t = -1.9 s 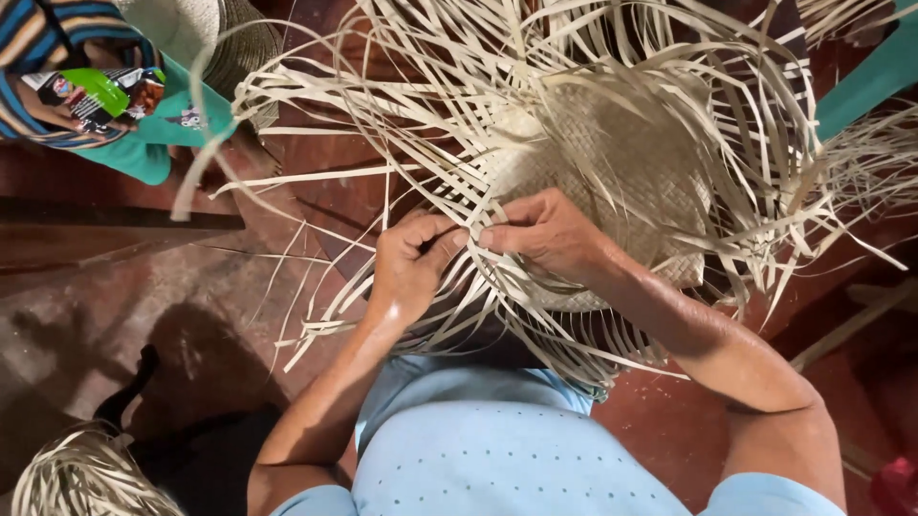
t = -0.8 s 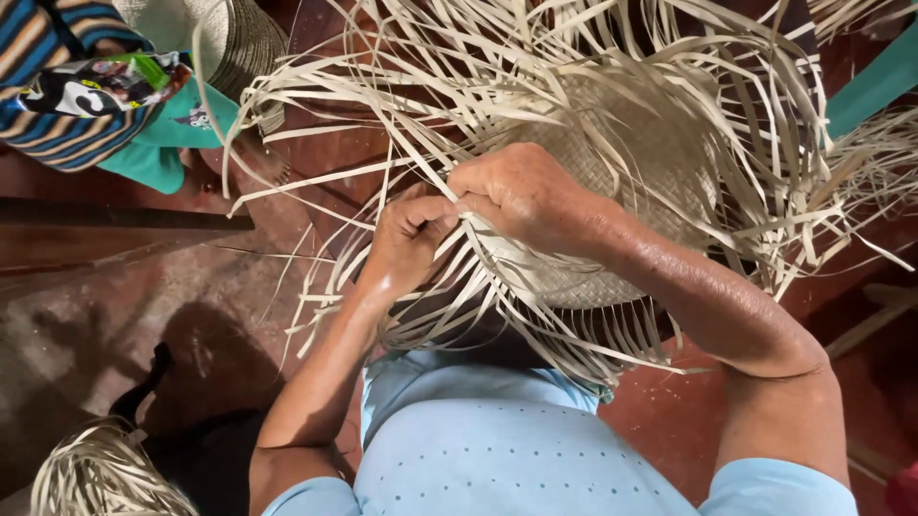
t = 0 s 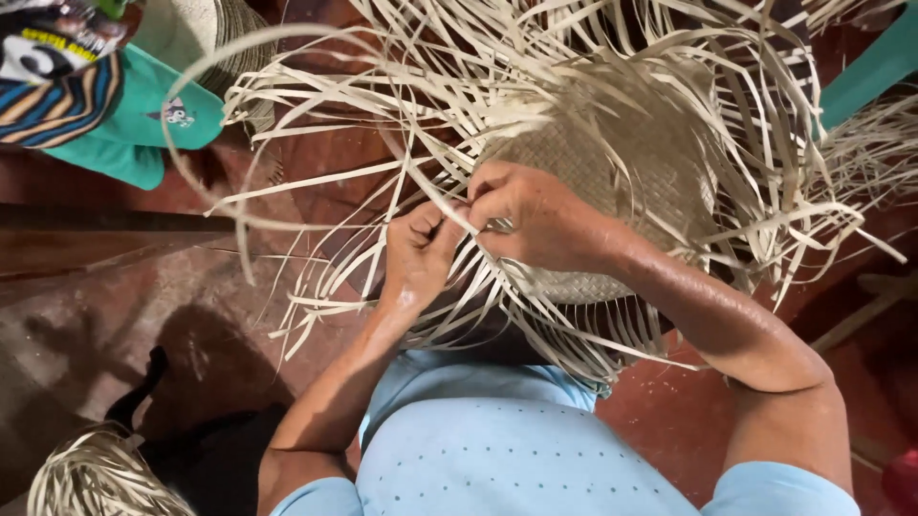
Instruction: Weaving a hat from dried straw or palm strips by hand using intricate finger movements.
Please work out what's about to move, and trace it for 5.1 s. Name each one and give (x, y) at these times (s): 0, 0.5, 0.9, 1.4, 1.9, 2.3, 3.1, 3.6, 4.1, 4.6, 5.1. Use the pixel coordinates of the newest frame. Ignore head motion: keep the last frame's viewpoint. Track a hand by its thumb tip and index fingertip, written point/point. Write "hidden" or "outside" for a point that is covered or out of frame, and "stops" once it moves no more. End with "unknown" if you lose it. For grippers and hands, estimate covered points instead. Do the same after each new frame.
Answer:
left hand: (470, 210)/(470, 233) (472, 217)/(474, 215) (474, 223)/(461, 224) (463, 210)/(459, 235) (478, 197)/(478, 222) (483, 211)/(466, 250) (480, 209)/(475, 227) (465, 198)/(467, 220) (478, 201)/(489, 202) (490, 194)/(500, 204) (499, 199)/(501, 202)
right hand: (477, 240)/(479, 234) (490, 246)/(502, 246) (476, 210)/(482, 233) (467, 194)/(462, 196) (493, 247)/(498, 242) (491, 236)/(520, 237) (480, 198)/(487, 206) (489, 207)/(497, 202) (501, 244)/(540, 237) (505, 226)/(509, 217) (484, 188)/(463, 186)

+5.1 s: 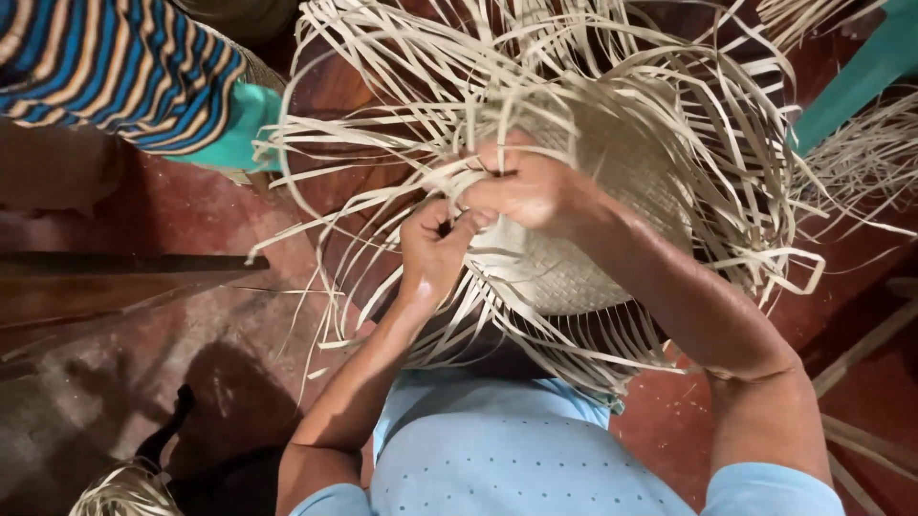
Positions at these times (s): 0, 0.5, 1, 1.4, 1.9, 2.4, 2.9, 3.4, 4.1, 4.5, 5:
left hand: (488, 214)/(489, 216) (465, 209)/(472, 224) (476, 200)/(483, 217) (477, 211)/(472, 226) (487, 197)/(465, 226) (480, 203)/(472, 219) (324, 84)/(336, 86) (324, 84)/(342, 71) (461, 171)/(457, 193) (340, 159)/(308, 73) (225, 70)/(275, 91)
right hand: (468, 202)/(449, 203) (468, 201)/(484, 207) (491, 218)/(502, 220) (582, 214)/(587, 216) (783, 257)/(793, 197) (544, 267)/(557, 279) (548, 265)/(557, 281) (543, 239)/(543, 208) (520, 200)/(502, 151) (630, 132)/(637, 180) (648, 135)/(645, 166)

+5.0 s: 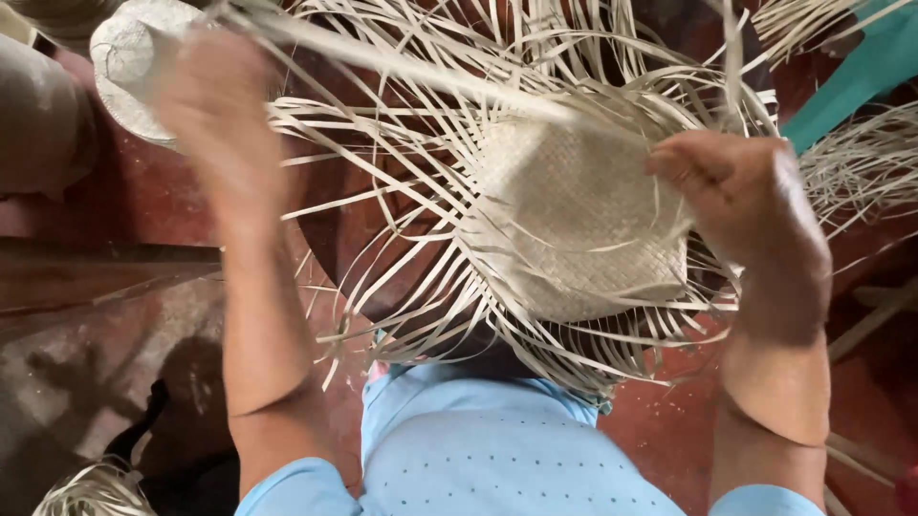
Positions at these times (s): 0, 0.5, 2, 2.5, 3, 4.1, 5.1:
left hand: (237, 61)/(286, 85) (428, 245)/(427, 225) (472, 152)/(471, 178) (452, 213)/(455, 191) (95, 264)/(13, 302) (461, 230)/(458, 232) (456, 225)/(453, 230)
right hand: (660, 145)/(655, 176) (515, 240)/(538, 233) (494, 195)/(489, 185) (483, 183)/(480, 172) (489, 179)/(472, 176) (485, 205)/(482, 194) (443, 191)/(441, 203)

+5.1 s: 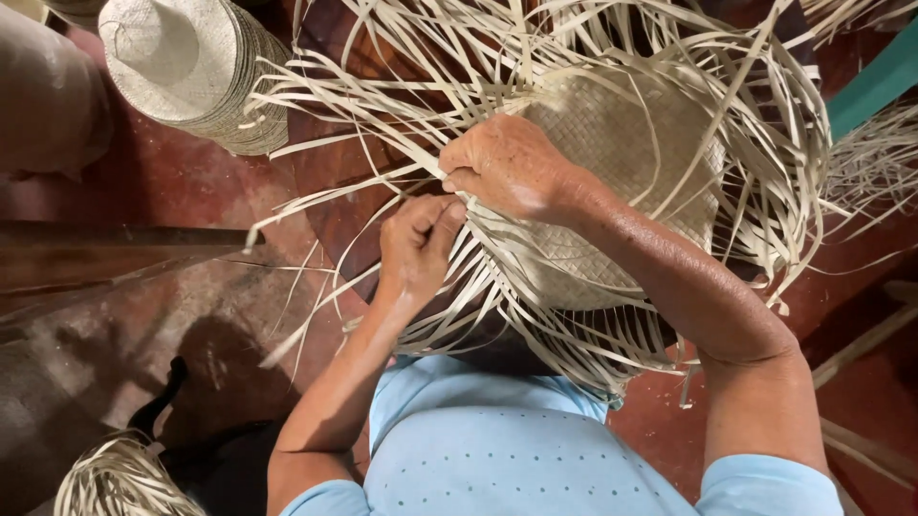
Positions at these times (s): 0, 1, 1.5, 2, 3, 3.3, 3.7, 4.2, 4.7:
left hand: (468, 213)/(464, 218) (469, 202)/(475, 211) (475, 203)/(477, 209) (479, 215)/(469, 218) (469, 198)/(471, 217) (467, 194)/(470, 208) (482, 195)/(480, 211) (473, 196)/(474, 207) (485, 202)/(473, 213)
right hand: (455, 177)/(453, 190) (499, 214)/(508, 211) (494, 225)/(496, 223) (493, 191)/(487, 202) (492, 194)/(501, 195) (500, 219)/(518, 227) (511, 226)/(526, 231) (511, 221)/(508, 224) (490, 183)/(493, 200)

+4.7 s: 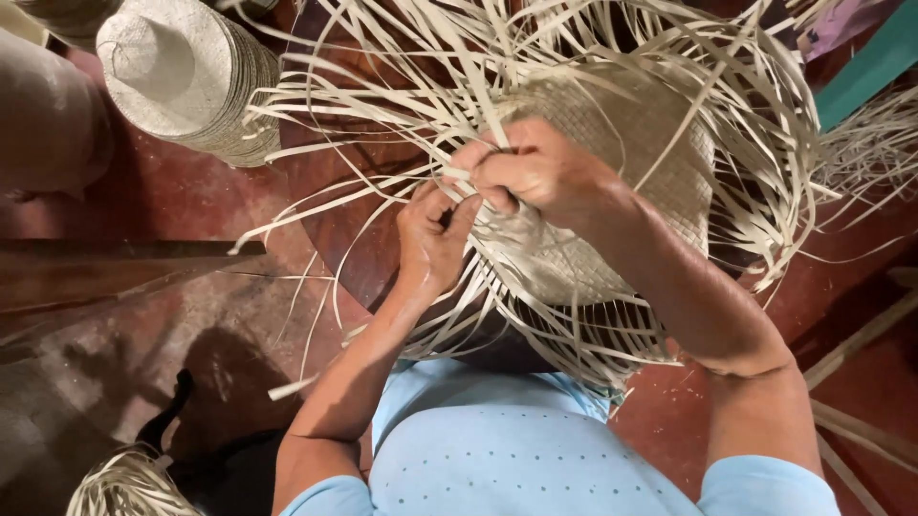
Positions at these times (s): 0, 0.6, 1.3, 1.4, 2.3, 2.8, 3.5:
left hand: (475, 201)/(464, 212) (474, 198)/(465, 225) (478, 183)/(474, 205) (470, 188)/(468, 204) (485, 179)/(489, 202) (471, 182)/(449, 221) (481, 179)/(481, 199)
right hand: (476, 182)/(479, 198) (464, 189)/(458, 182) (509, 199)/(533, 196) (513, 195)/(533, 199) (471, 166)/(453, 170) (462, 164)/(486, 167) (513, 213)/(527, 211)

